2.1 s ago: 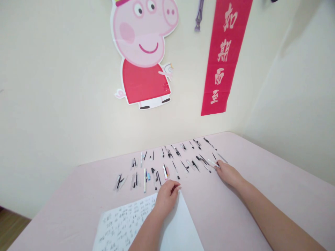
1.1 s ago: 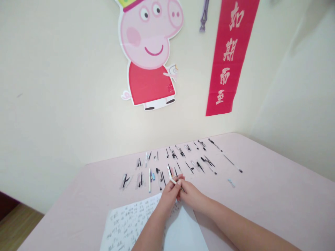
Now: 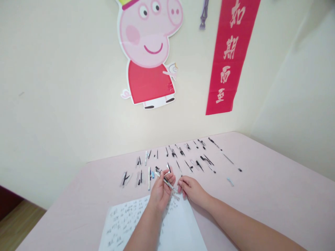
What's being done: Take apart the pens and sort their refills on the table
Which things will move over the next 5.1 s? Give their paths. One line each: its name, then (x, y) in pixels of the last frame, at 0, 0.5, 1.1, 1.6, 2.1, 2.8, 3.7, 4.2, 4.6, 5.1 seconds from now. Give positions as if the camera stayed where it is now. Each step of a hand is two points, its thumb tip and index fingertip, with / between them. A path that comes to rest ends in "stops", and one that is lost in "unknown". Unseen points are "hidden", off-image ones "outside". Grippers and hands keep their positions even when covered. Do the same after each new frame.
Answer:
white pen barrel: (167, 185) (172, 188) (172, 179) (167, 175) (170, 177) (170, 176) (171, 177) stops
thin pen refill: (170, 185) (174, 189) (177, 186) (182, 173) (186, 166) (185, 166) (179, 173) (176, 174) stops
left hand: (165, 172)/(167, 172) (177, 178)/(179, 182) (179, 177)/(179, 182) (170, 176)/(172, 176) (173, 180)/(176, 177) (169, 179)/(173, 175) (171, 180)/(175, 175) stops
right hand: (179, 182)/(179, 188) (179, 180)/(178, 184) (180, 175)/(183, 181) (188, 166)/(186, 168) (194, 160)/(191, 162) (193, 161)/(191, 163) (181, 176)/(178, 170) (181, 173)/(182, 176) (182, 174)/(179, 170) (180, 176)/(181, 176)

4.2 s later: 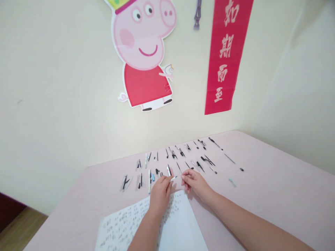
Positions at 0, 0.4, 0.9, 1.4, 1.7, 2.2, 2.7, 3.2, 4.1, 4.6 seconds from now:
right hand: (181, 175)/(182, 178) (182, 176)/(179, 172) (180, 178)/(181, 178) (181, 182)/(180, 182) (181, 183)/(179, 183) (181, 183)/(181, 185) (181, 184)/(180, 184) (180, 183)/(179, 183) (180, 181)/(184, 189) (180, 181)/(183, 189)

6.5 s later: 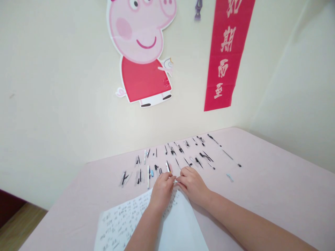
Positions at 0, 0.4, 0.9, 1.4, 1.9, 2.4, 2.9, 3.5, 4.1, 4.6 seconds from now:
white pen barrel: (175, 179) (177, 170) (186, 181) (182, 198) (182, 199) (181, 200) (182, 200) (182, 198) (182, 198) (187, 190)
left hand: (173, 183)/(177, 178) (165, 177)/(163, 167) (167, 191)/(176, 195) (168, 191)/(176, 195) (168, 192)/(176, 195) (168, 192)/(176, 196) (168, 192)/(176, 196) (167, 192)/(176, 195) stops
right hand: (178, 183)/(179, 185) (182, 174)/(182, 176) (177, 192)/(177, 195) (178, 209)/(175, 210) (178, 210)/(175, 212) (179, 210)/(175, 214) (179, 211)/(176, 214) (180, 209)/(177, 212) (180, 209)/(177, 211) (179, 198)/(176, 199)

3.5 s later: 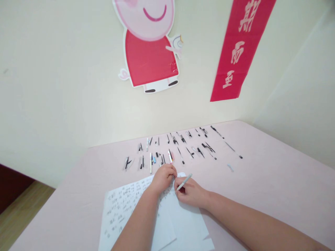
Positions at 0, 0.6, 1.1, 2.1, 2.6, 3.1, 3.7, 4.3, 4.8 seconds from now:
white pen barrel: (184, 183) (183, 183) (188, 176) (216, 161) (226, 165) (217, 164) (192, 177) (204, 163) (199, 163)
light blue pen cap: (230, 167) (230, 167) (230, 167) hidden hidden hidden (181, 169) (175, 164) (177, 165)
left hand: (169, 177)/(177, 180) (169, 177)/(178, 180) (169, 176)/(177, 178) (167, 171)/(174, 173) (167, 172)/(174, 174) (167, 171)/(174, 173) (178, 172)/(183, 167) (175, 166)/(176, 165) (177, 167)/(176, 165)
right hand: (181, 192)/(178, 194) (182, 193)/(178, 194) (181, 182)/(178, 184) (217, 159)/(218, 158) (234, 168)/(232, 169) (219, 162)/(214, 162) (186, 172)/(182, 166) (191, 158)/(186, 161) (187, 164)/(189, 165)

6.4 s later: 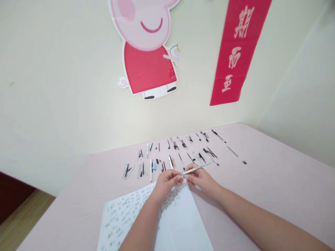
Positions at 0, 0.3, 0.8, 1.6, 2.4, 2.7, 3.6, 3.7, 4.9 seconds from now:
white pen barrel: (196, 169) (196, 170) (189, 166) (184, 161) (214, 139) (213, 139) (212, 137) (215, 140) (215, 140)
light blue pen cap: (180, 175) (180, 176) (176, 170) (171, 157) (210, 135) (209, 135) (208, 134) hidden hidden
left hand: (182, 177)/(182, 177) (183, 177)/(184, 178) (176, 171)/(175, 171) (165, 165)/(163, 160) (178, 181)/(178, 189) stops
right hand: (185, 176)/(186, 174) (184, 178)/(184, 176) (196, 160)/(197, 164) (198, 164)/(195, 165) (221, 145)/(222, 146) (221, 145)/(220, 144) (217, 142)/(218, 142) (214, 142)/(215, 143) (211, 156)/(211, 159)

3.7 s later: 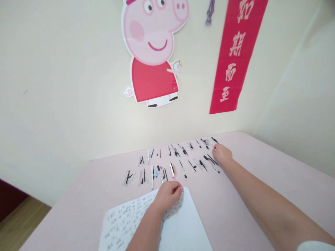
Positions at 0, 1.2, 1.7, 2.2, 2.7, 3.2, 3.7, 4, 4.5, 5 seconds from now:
clear pen barrel with black grip: (210, 162) (210, 163) (211, 161) (194, 177) (187, 182) (182, 183) (176, 181) (172, 183) (174, 177) (180, 180)
black ink refill: (212, 160) (212, 160) (212, 160) (212, 160) (212, 160) (215, 164) (213, 163) (213, 163) (215, 160) (203, 161)
left hand: (181, 188)/(182, 195) (181, 189)/(182, 196) (180, 188)/(182, 195) (185, 179)/(185, 176) (179, 177)/(182, 177) (174, 174)/(177, 173) (170, 171)/(172, 171) (171, 171)/(173, 171) (175, 174)/(176, 173) (182, 180)/(183, 179)
right hand: (214, 150)/(215, 150) (212, 164)/(211, 166) (210, 162)/(211, 165) (190, 177)/(191, 179) (186, 178)/(185, 180) (216, 162)/(215, 164) (215, 164)/(216, 166) (216, 165)/(217, 167) (217, 164)/(217, 166) (200, 165)/(202, 168)

